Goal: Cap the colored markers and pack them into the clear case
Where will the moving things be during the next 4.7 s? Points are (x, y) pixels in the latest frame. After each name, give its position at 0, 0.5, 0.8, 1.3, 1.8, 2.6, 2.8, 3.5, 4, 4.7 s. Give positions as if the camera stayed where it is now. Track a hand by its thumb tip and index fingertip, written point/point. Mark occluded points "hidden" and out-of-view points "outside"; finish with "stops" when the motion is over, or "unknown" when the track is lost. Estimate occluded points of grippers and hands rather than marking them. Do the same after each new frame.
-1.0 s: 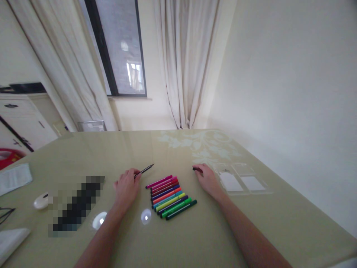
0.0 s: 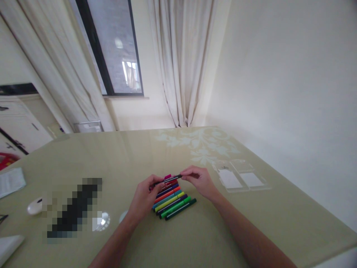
dark green marker: (181, 209) (181, 209) (181, 209) (184, 208) (171, 194) (155, 185) (157, 184) (169, 184) (189, 176) (182, 188)
bright green marker: (176, 207) (176, 207) (176, 207) (185, 201) (170, 191) (155, 181) (158, 179) (149, 187) stops
purple marker: (173, 205) (173, 205) (173, 205) (185, 196) hidden hidden hidden (147, 185) stops
yellow marker: (170, 202) (170, 202) (170, 202) (170, 193) (170, 186) (154, 176) (152, 178) (144, 184) stops
light blue marker: (167, 199) (167, 199) (167, 199) (167, 189) (167, 183) hidden hidden (142, 183) stops
pink marker: (164, 183) (164, 183) (164, 183) (162, 184) (162, 176) (144, 168) (139, 171) stops
magenta marker: (167, 176) (167, 176) (167, 176) (167, 176) (154, 176) (135, 172) stops
black marker: (168, 179) (158, 174) (155, 177) (153, 179) (150, 176) (131, 172) stops
black marker cap: (179, 176) (169, 169) (164, 173) (164, 173) (161, 170) (142, 165) stops
clear plastic case: (239, 176) (239, 176) (239, 176) (240, 176) (233, 176) (200, 181) (197, 182) (198, 184) (198, 184) (203, 187)
left hand: (164, 183)/(165, 182) (155, 176)/(157, 174) (149, 177)/(152, 177) (190, 211)/(187, 187) (173, 192)/(167, 173) (156, 182)/(153, 172) (156, 184)/(157, 180) (172, 185)/(169, 183) (180, 200)/(180, 187) (183, 206)/(186, 193)
right hand: (181, 177)/(181, 175) (186, 169)/(184, 166) (216, 154)/(214, 153) (229, 166)/(230, 162) (225, 166)/(222, 164) (195, 173)/(192, 169) (195, 174)/(191, 170) (179, 174)/(177, 173) (192, 163)/(191, 160) (181, 178)/(178, 174)

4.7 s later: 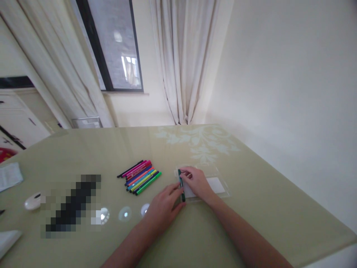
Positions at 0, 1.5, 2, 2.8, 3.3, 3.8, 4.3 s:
bright green marker: (148, 184) (186, 182) (187, 185) stops
purple marker: (146, 182) (146, 182) (146, 182) (146, 182) (160, 179) (191, 180) (189, 187)
left hand: (182, 203)/(186, 190) (179, 193)/(182, 193) (183, 203)/(186, 191) (177, 192)/(179, 183) (162, 179)/(161, 181) (183, 198)/(185, 194) (182, 205)/(190, 193)
right hand: (181, 175)/(178, 171) (188, 162)/(188, 160) (183, 170)/(183, 168) (184, 173)/(182, 175) (180, 172)/(179, 172) (189, 160)/(187, 163) (185, 169)/(184, 170)

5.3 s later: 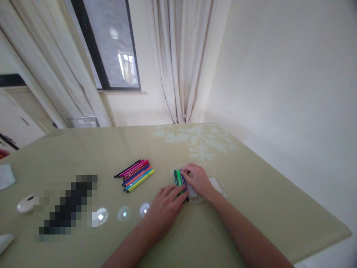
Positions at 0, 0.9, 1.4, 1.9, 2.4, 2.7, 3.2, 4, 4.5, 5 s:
yellow marker: (141, 181) (151, 176) (173, 181) (174, 183) (175, 181) (190, 175) (187, 185) stops
light blue marker: (138, 179) (138, 179) (138, 179) (138, 179) (138, 179) (138, 179) (138, 179) (147, 174) (172, 183) (192, 180)
left hand: (180, 203)/(189, 194) (146, 178)/(144, 178) (173, 184)/(171, 183) (174, 187)/(174, 181) (171, 186)/(173, 183) (184, 202)/(186, 189) (180, 203)/(190, 194) (143, 177)/(142, 174) (172, 184)/(171, 183) (186, 212)/(190, 193)
right hand: (182, 171)/(180, 174) (186, 166)/(185, 168) (177, 172)/(176, 171) (182, 167)/(182, 165) (182, 167)/(181, 163) (189, 160)/(188, 158) (184, 172)/(183, 171) (186, 169)/(185, 171) (175, 177)/(175, 174) (191, 163)/(189, 161)

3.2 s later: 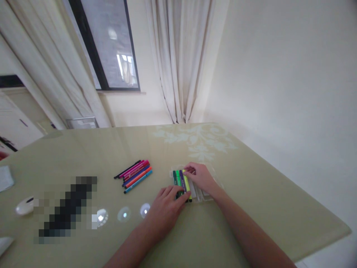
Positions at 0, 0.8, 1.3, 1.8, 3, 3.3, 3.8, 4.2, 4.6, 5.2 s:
light blue marker: (138, 182) (147, 174) (173, 183) (193, 180) (187, 186) stops
orange marker: (138, 178) (138, 178) (138, 178) (138, 178) (138, 178) (147, 171) (166, 177) (171, 184) (172, 183) (189, 183)
left hand: (181, 203)/(191, 194) (143, 177)/(142, 175) (173, 184)/(171, 183) (186, 212)/(191, 193) (184, 205)/(191, 193) (147, 176)/(148, 171) (163, 179)/(163, 180) (173, 186)/(173, 183) (169, 186)/(173, 181) (183, 208)/(185, 190)
right hand: (184, 172)/(183, 171) (186, 169)/(185, 171) (175, 177)/(175, 174) (191, 163)/(189, 161) (185, 174)/(184, 173) (187, 170)/(185, 168) (179, 171)/(178, 172) (178, 170)/(178, 172) (180, 169)/(179, 168) (187, 168)/(185, 166)

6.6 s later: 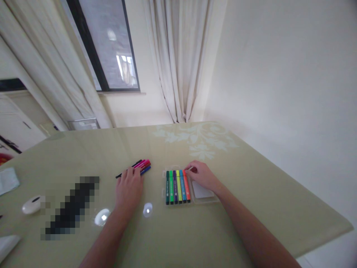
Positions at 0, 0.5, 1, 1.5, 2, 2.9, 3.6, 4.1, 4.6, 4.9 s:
dark blue marker: (144, 171) (172, 175) (172, 181) (180, 177) (190, 174) (185, 186) stops
brown marker: (138, 173) (138, 173) (138, 173) (138, 173) (138, 173) (138, 173) (147, 171) (173, 181) (188, 183) (186, 186)
clear plastic case: (190, 185) (190, 185) (190, 185) (190, 185) (182, 184) stops
left hand: (142, 176)/(141, 171) (167, 177)/(169, 179) (174, 184)/(171, 181) (181, 192)/(179, 177) (183, 204)/(181, 185) (182, 199)/(186, 188) (143, 173)/(143, 173) (174, 185)/(174, 180) (184, 203)/(185, 183) (183, 203)/(188, 188)
right hand: (187, 172)/(185, 172) (176, 173)/(175, 172) (177, 172)/(175, 170) (184, 165)/(183, 166) (187, 161)/(185, 161) (182, 176)/(182, 178) (183, 172)/(182, 174) (179, 167)/(177, 170) (183, 168)/(183, 170) (184, 176)/(183, 175)

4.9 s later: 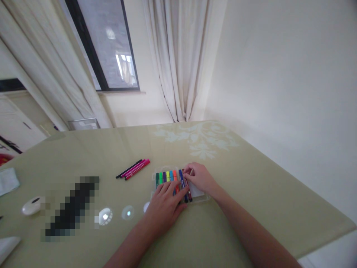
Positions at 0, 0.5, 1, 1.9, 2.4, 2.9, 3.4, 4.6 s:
red marker: (138, 170) (138, 170) (151, 167) (187, 185) stops
pink marker: (137, 169) (137, 169) (137, 169) (137, 169) (137, 169) (141, 165) (164, 169) (187, 185)
left hand: (184, 203)/(188, 188) (158, 176)/(159, 170) (147, 171)/(147, 172) (186, 205)/(187, 184) (185, 204)/(188, 189) (136, 172)/(136, 167) (160, 173)/(160, 174) (183, 202)/(189, 189)
right hand: (185, 175)/(184, 174) (185, 172)/(185, 175) (182, 171)/(182, 174) (182, 169)/(183, 168) (185, 175)/(184, 178) (185, 171)/(184, 174) (176, 172)/(174, 171) (185, 171)/(184, 170)

